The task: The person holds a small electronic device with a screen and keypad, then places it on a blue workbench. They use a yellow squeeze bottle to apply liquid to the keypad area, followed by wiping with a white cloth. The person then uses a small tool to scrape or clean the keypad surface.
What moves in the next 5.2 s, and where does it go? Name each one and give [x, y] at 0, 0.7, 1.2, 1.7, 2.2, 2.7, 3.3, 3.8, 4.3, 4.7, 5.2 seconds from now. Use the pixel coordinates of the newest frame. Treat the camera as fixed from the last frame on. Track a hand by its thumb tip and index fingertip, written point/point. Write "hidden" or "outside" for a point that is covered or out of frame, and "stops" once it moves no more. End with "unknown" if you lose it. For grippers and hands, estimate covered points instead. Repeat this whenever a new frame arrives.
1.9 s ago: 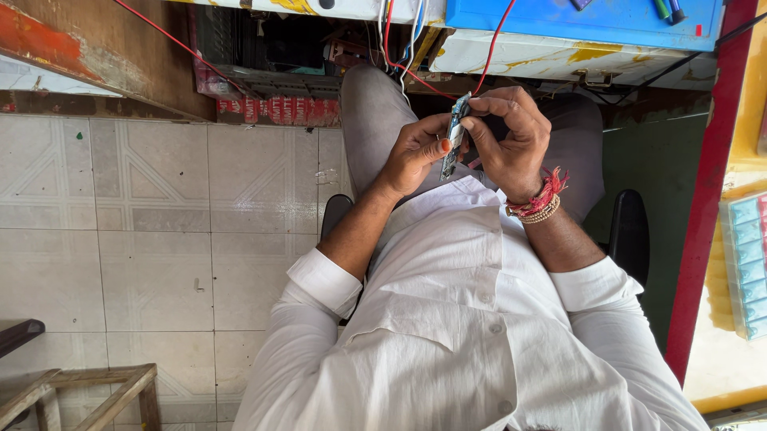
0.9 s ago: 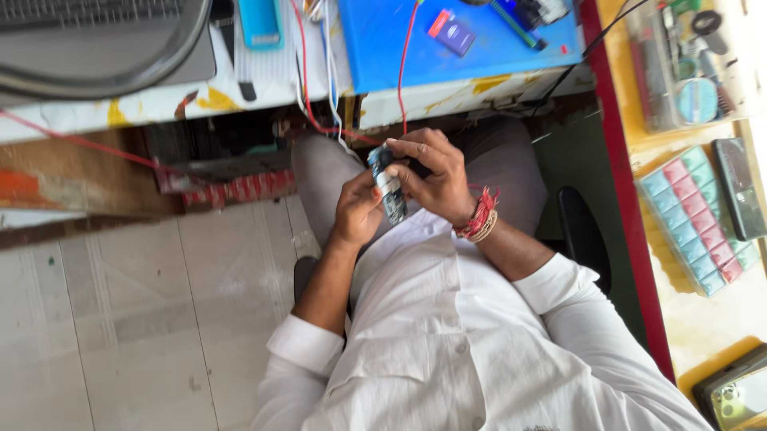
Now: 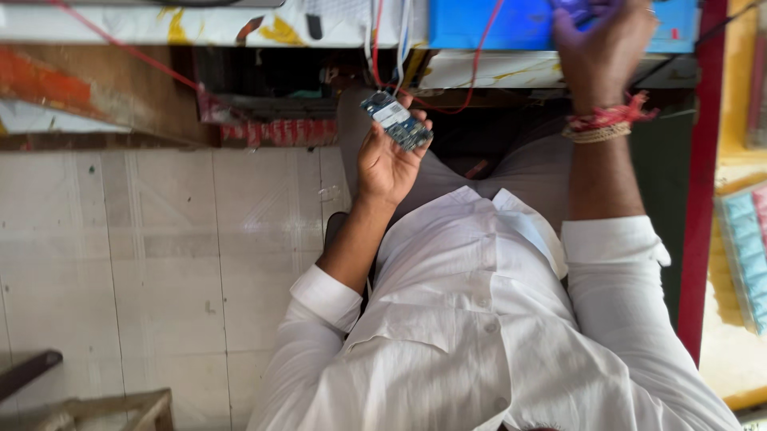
phone circuit board with screen and keypad: [397, 121] [391, 119] [395, 121] [403, 122] [404, 122] [394, 135] [414, 156] [413, 155] [391, 133] [391, 133] [384, 135]
left hand: [373, 127]/[399, 101] [365, 120]/[395, 104] [376, 119]/[400, 111] [385, 120]/[408, 115] [385, 119]/[409, 115] [408, 150]/[388, 109] [435, 170]/[413, 134] [432, 168]/[411, 136] [396, 146]/[382, 113] [395, 144]/[383, 114] [375, 145]/[389, 107]
right hand: [566, 21]/outside [571, 27]/[606, 1] [445, 126]/[447, 120] [435, 130]/[440, 127] [435, 133]/[439, 127] [441, 128]/[445, 120] [446, 132]/[442, 126] [448, 131]/[441, 125] [446, 134]/[440, 128] [445, 134]/[439, 128] [451, 131]/[458, 135]

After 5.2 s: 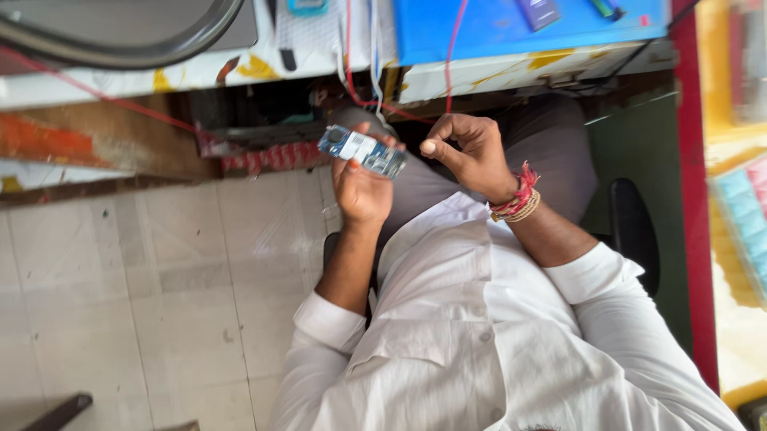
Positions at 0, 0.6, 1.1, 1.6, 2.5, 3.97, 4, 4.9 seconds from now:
phone circuit board with screen and keypad: [362, 151] [429, 168] [443, 150] [471, 105] [443, 7] outside outside outside
black and orange phone battery: [538, 12] [545, 3] outside outside outside [672, 12] [668, 14] outside
left hand: [353, 161]/[364, 123] [417, 176]/[442, 149] [430, 150]/[460, 128] [456, 75]/[475, 64] outside outside outside outside
right hand: [426, 141]/[434, 143] [539, 19]/outside outside outside outside [665, 14]/outside [661, 15]/outside outside

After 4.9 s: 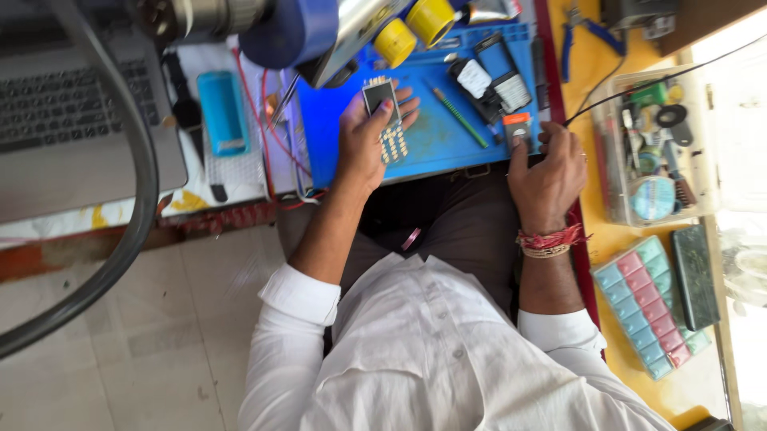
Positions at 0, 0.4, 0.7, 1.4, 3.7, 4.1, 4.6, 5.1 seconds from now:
phone circuit board with screen and keypad: [386, 120] [392, 116] [387, 113] [378, 127] [387, 130] [382, 133] [390, 134] [385, 146]
yellow squeeze bottle: hidden hidden hidden hidden hidden [445, 184] [454, 188] [466, 137]
white keypad dome sheet: [473, 79] [473, 79] [464, 70] [433, 136] stops
black phone back housing: [478, 96] [478, 96] [462, 75] [469, 86] [488, 97] stops
left hand: [389, 98]/[394, 80] [391, 109]/[374, 72] [385, 116]/[367, 70] [378, 128]/[353, 83] [389, 130]/[367, 92] [380, 129]/[362, 95] [391, 133]/[373, 95] [389, 146]/[368, 105]
right hand: [520, 139]/[543, 124] [473, 98]/[485, 76] [469, 80]/[472, 78] [464, 109]/[475, 120] unknown

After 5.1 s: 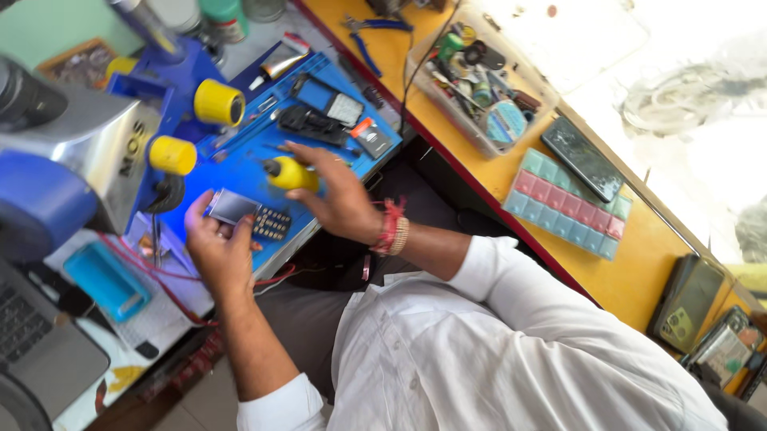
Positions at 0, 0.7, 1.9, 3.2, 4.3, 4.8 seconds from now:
phone circuit board with screen and keypad: [249, 215] [254, 211] [222, 224] [234, 215] stops
yellow squeeze bottle: [291, 175] [276, 167] [298, 220] [293, 222] stops
left hand: [252, 214]/[211, 191] [255, 210]/[217, 185] [222, 231]/[176, 221] [238, 220]/[191, 214] stops
right hand: [288, 198]/[290, 152] [266, 191]/[272, 146] [297, 232]/[285, 203] [295, 232]/[280, 209] stops

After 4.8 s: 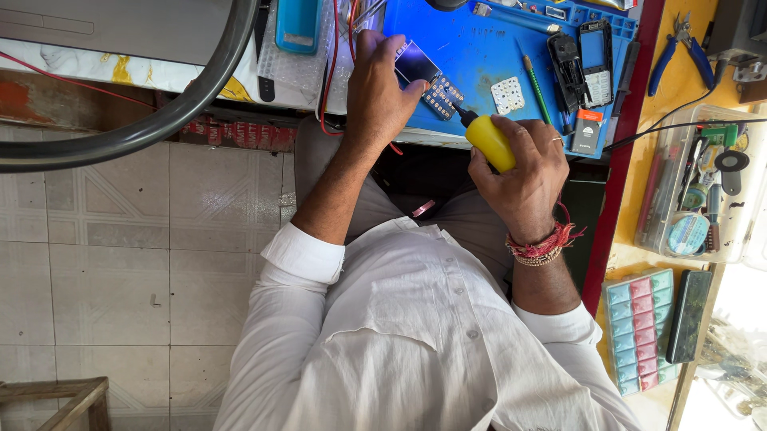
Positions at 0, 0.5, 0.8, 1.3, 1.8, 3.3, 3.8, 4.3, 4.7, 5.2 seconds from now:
phone circuit board with screen and keypad: [428, 79] [427, 77] [428, 77] [428, 79] [427, 86] [449, 71] [445, 77] [443, 85] [448, 85] [442, 89]
left hand: [425, 83]/[400, 38] [426, 81]/[400, 38] [425, 83]/[401, 38] [425, 83]/[400, 39] [426, 84]/[404, 40] [439, 81]/[427, 21] [438, 85]/[426, 28] [432, 94]/[422, 39] [441, 94]/[431, 37] [434, 97]/[419, 41]
right hand: [480, 148]/[495, 120] [478, 156]/[492, 127] [485, 152]/[501, 124] [487, 152]/[504, 124] [498, 149]/[520, 120] unknown

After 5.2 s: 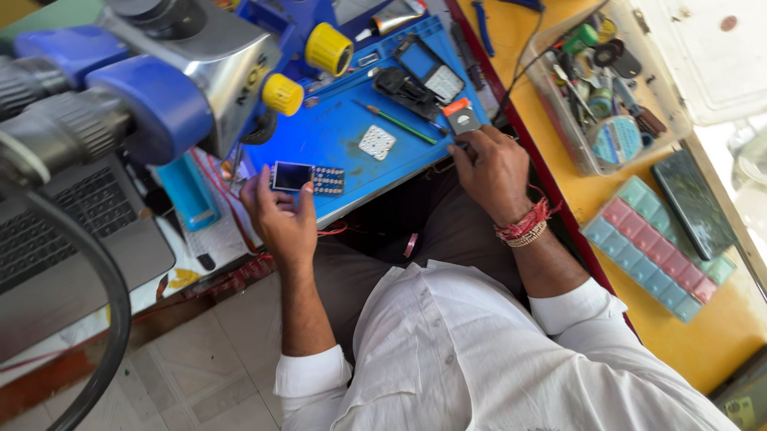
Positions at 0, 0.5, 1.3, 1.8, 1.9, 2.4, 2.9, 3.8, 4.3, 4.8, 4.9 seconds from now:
left hand: [309, 186]/[264, 165] [285, 206]/[258, 197] [385, 254]/[379, 244] [387, 261]/[377, 250] [387, 258]/[378, 249] [385, 255]/[374, 246] [385, 262]/[375, 253] [392, 261]/[381, 251] stops
right hand: [449, 148]/[458, 139] [433, 147]/[446, 146] [379, 197]/[396, 161] [383, 199]/[398, 159] [382, 199]/[397, 158] [387, 212]/[393, 155] [461, 140]/[480, 119] [575, 99]/[569, 97] [577, 96]/[574, 96] [573, 96]/[576, 96] [570, 95]/[576, 93]

